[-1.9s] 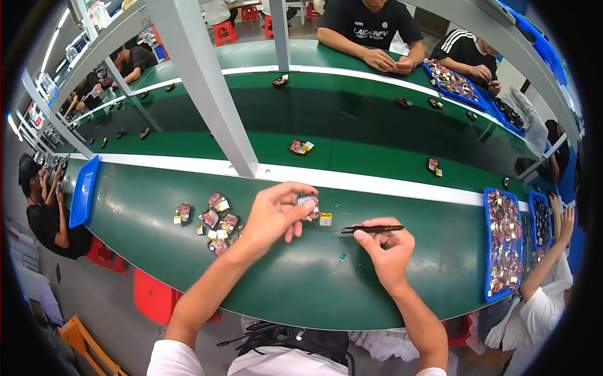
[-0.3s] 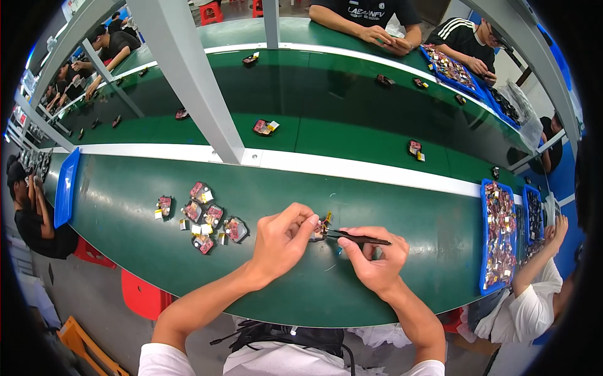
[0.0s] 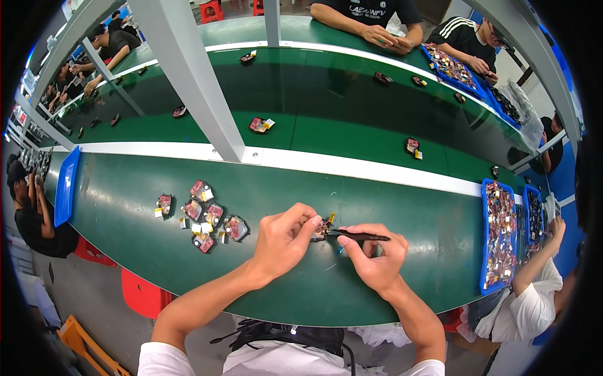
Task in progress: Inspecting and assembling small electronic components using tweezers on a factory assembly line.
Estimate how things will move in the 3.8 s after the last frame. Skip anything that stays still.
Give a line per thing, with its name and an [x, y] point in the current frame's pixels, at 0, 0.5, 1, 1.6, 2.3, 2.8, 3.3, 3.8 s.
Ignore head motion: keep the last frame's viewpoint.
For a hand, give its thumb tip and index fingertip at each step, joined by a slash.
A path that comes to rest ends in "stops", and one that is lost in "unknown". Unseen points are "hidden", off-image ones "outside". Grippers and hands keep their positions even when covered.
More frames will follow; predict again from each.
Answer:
black tweezers: [360, 236] [365, 226] [364, 228] [364, 226] [368, 239] [366, 244] stops
left hand: [316, 218]/[312, 219] [319, 221]/[318, 220] [319, 222]/[318, 221] [321, 229]/[324, 227] [323, 220]/[332, 213] [322, 221]/[333, 218] stops
right hand: [344, 237]/[352, 229] [349, 232]/[355, 224] [348, 234]/[353, 227] [350, 231]/[355, 224] [349, 239]/[357, 236] [346, 243]/[353, 240] stops

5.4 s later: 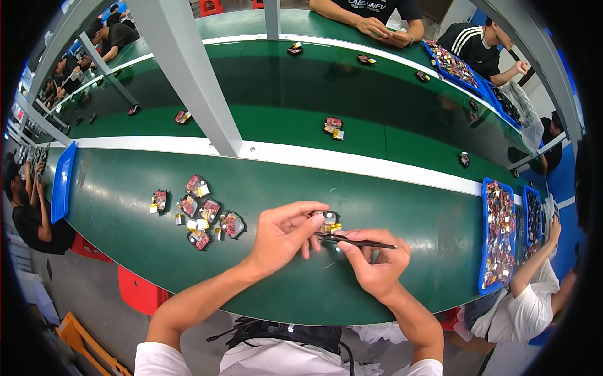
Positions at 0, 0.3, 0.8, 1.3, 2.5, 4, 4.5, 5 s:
black tweezers: [362, 243] [359, 248] [356, 254] [362, 243] [360, 230] [358, 227] [365, 223] [364, 223]
small black module with red circuit board: [328, 224] [330, 227] [334, 231] [341, 216] [313, 126] stops
small black module with red circuit board: [333, 126] [333, 126] [333, 126] [333, 126] [299, 125] [341, 223] [348, 227] [348, 226]
left hand: [319, 218]/[327, 208] [321, 221]/[329, 210] [325, 223]/[329, 213] [325, 198]/[327, 192] [286, 114]/[284, 119] [315, 218]/[317, 206] [318, 225]/[324, 211] [318, 224]/[324, 210]
right hand: [342, 242]/[351, 236] [342, 245]/[346, 243] [343, 251]/[339, 251] [349, 235]/[352, 235] [348, 227]/[356, 224] [344, 231]/[351, 221] [349, 229]/[353, 218] [350, 231]/[353, 220]

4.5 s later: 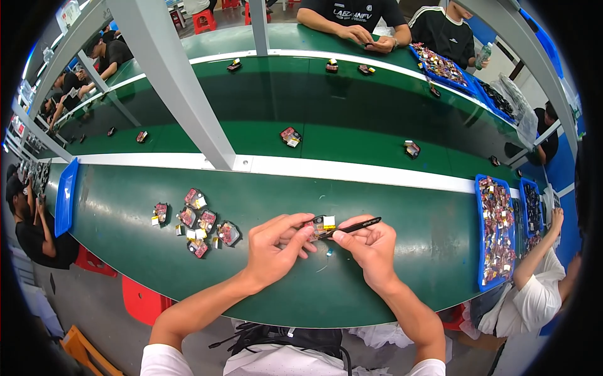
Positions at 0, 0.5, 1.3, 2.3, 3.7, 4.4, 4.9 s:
black tweezers: [353, 227] [353, 228] [355, 243] [354, 248] [348, 250] [359, 229] [347, 234]
small black module with red circuit board: [321, 227] [322, 227] [320, 230] [319, 230] [320, 233] [294, 136] [257, 125]
left hand: [308, 230]/[313, 217] [307, 230]/[313, 217] [309, 228]/[316, 218] [309, 228]/[314, 217] [310, 233]/[315, 221] [290, 140]/[287, 136] [348, 146]/[322, 137]
right hand: [338, 233]/[342, 223] [340, 235]/[342, 225] [336, 243]/[342, 241] [336, 245]/[340, 245] [334, 249]/[335, 248] [345, 229]/[352, 225] [337, 232]/[342, 229]

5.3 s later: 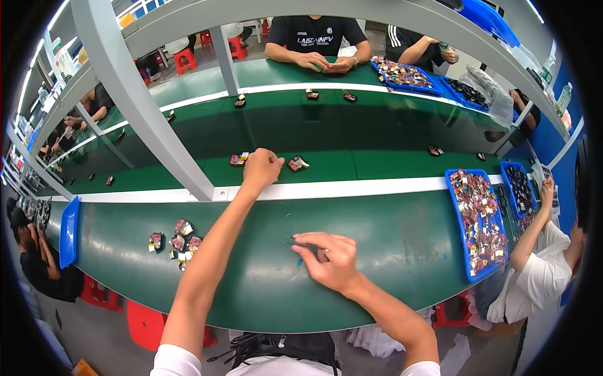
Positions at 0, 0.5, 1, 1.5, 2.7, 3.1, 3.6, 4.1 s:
black tweezers: [309, 245] [308, 245] [314, 245] [318, 236] [319, 242] [318, 237] [322, 234] [315, 243]
small black module with red circuit board: [298, 164] [295, 163] [281, 170] [257, 225] stops
left hand: [288, 162]/[276, 170] [296, 155]/[288, 161] [297, 161]/[294, 162] [278, 224]/[280, 220] [278, 235]/[278, 224] stops
right hand: [299, 245]/[302, 240] [299, 247]/[302, 241] [304, 247]/[306, 241] [307, 242]/[310, 234] [305, 247]/[309, 238] [307, 242]/[312, 234] [311, 238]/[315, 232] [304, 246]/[309, 238]

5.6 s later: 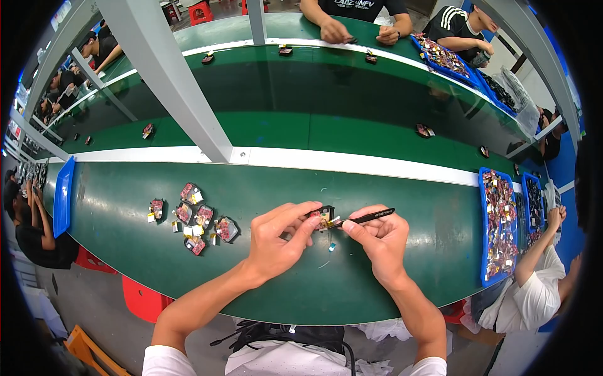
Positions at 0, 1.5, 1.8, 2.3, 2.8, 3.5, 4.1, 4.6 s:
black tweezers: [364, 218] [364, 229] [364, 230] [353, 232] [353, 231] [354, 237] [349, 246] [338, 247]
small black module with red circuit board: [324, 218] [326, 225] [327, 226] [321, 231] [322, 230] [322, 218] [321, 224] [315, 222]
right hand: [348, 224]/[353, 214] [345, 231]/[352, 226] [344, 232]/[350, 227] [338, 235]/[342, 229] [335, 236]/[340, 231] [338, 237]/[344, 233] [335, 240]/[335, 239] [331, 242]/[328, 243]

